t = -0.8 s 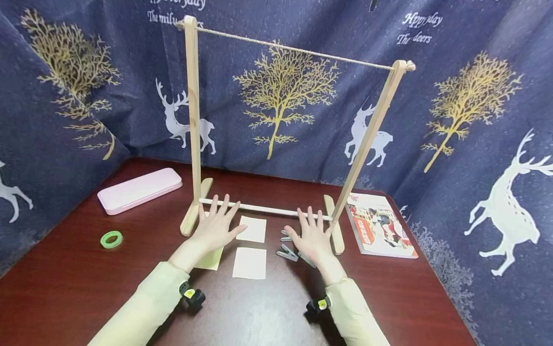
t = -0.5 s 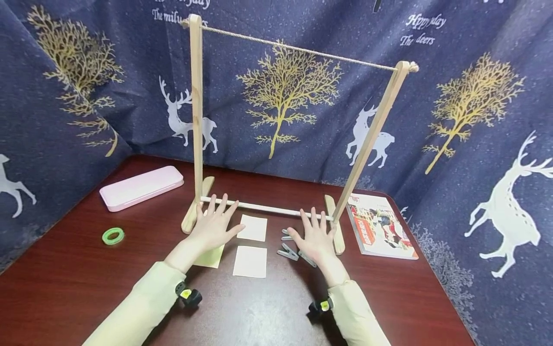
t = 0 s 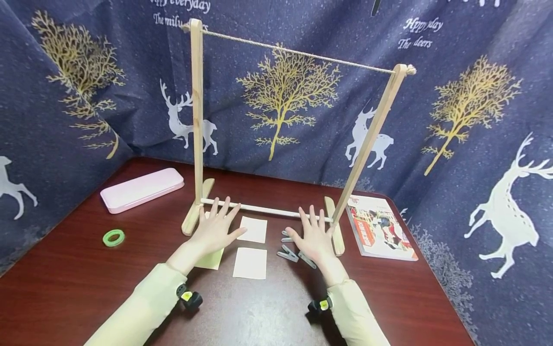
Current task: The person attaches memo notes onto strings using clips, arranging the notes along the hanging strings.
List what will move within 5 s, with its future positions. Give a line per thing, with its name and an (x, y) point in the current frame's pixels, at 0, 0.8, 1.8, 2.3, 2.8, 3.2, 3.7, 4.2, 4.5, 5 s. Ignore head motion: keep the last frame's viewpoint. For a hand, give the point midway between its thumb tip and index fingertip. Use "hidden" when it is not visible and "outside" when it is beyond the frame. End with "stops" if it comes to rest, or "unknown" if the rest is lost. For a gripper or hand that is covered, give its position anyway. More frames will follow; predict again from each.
yellow memo note: hidden (217, 230) (219, 227) (218, 226) (215, 226) (214, 218) (216, 198) (218, 156) (217, 125) (220, 89)
gray clothespin: (288, 236) (288, 236) (289, 236) (289, 236) (289, 231) (291, 225) (285, 210) (271, 162) (263, 118) (242, 44)
left hand: (241, 216) (231, 215) (219, 223) (219, 222) (219, 215) (217, 208) (212, 189) (208, 148) (207, 115) (204, 74)

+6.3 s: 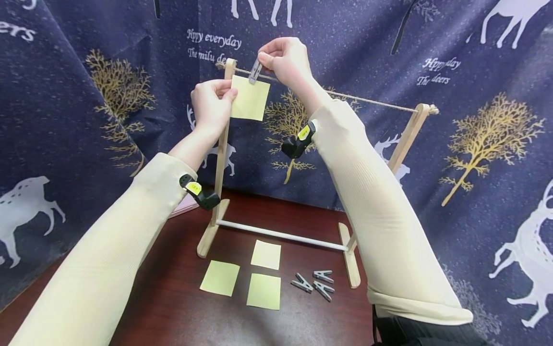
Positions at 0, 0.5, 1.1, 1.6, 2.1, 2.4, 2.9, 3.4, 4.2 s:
left hand: (233, 83) (233, 82) (234, 81) (236, 86) (233, 113) (243, 147) (260, 209) (266, 236) (260, 247)
right hand: (258, 54) (256, 58) (254, 54) (265, 41) (292, 66) (309, 113) (319, 189) (326, 232) (327, 262)

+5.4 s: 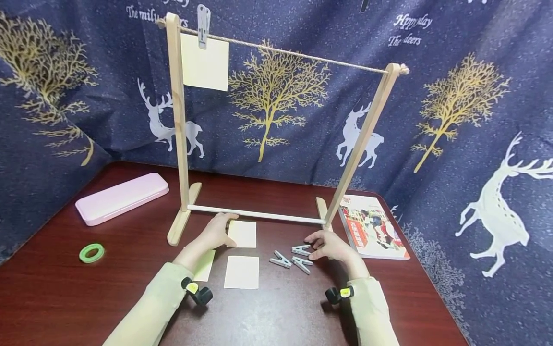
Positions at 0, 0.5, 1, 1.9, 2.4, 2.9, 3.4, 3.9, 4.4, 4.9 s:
yellow memo note: (242, 234) (243, 232) (242, 229) (242, 229) (241, 228) (241, 228) (242, 218) (240, 188) (242, 156) (251, 110)
gray clothespin: (302, 250) (301, 246) (304, 239) (306, 232) (305, 231) (306, 230) (309, 216) (300, 182) (293, 131) (291, 66)
left hand: (235, 232) (232, 234) (231, 231) (229, 228) (228, 228) (229, 228) (231, 210) (228, 179) (227, 146) (233, 99)
right hand: (306, 250) (306, 248) (308, 238) (308, 228) (306, 229) (307, 226) (310, 210) (305, 176) (299, 127) (296, 63)

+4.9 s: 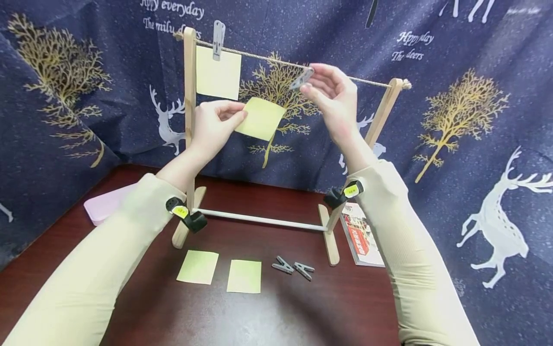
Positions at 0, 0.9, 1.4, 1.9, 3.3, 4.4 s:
yellow memo note: (261, 118) (263, 83) stops
gray clothespin: (302, 80) (277, 35) (276, 49) (270, 52) stops
left hand: (244, 107) (244, 75) (243, 77) (242, 76) (243, 80) (236, 149)
right hand: (305, 75) (281, 22) (279, 35) (272, 36) (271, 36) (282, 111)

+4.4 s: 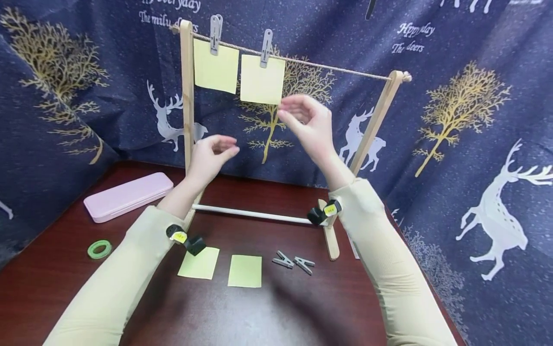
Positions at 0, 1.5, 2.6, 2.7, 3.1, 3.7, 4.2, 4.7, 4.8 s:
gray clothespin: (283, 260) (283, 260) (282, 258) (281, 257) (281, 257) (280, 255) (280, 254) stops
left hand: (235, 144) (214, 248) (207, 254) (207, 255) (207, 256) (208, 256) (210, 251) stops
right hand: (281, 106) (280, 232) (277, 261) (277, 261) (276, 260) (275, 259) (274, 258) (273, 255) (273, 254)

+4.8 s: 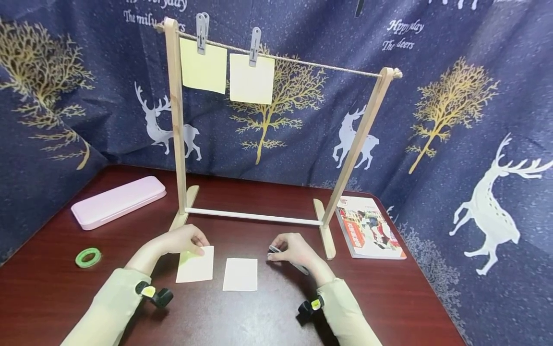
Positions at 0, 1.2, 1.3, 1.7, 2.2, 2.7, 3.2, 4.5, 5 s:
yellow memo note: (195, 264) (219, 220) (222, 219) (242, 197) (273, 167) (291, 136) (297, 102) (292, 91) (292, 91)
gray clothespin: (274, 252) (287, 220) (289, 215) (301, 186) (309, 145) (321, 97) (326, 55) (309, 46) (306, 54)
left hand: (204, 253) (218, 210) (222, 207) (238, 185) (266, 153) (280, 122) (284, 88) (277, 77) (277, 78)
right hand: (269, 256) (283, 223) (285, 217) (300, 187) (312, 142) (324, 95) (330, 51) (312, 33) (309, 40)

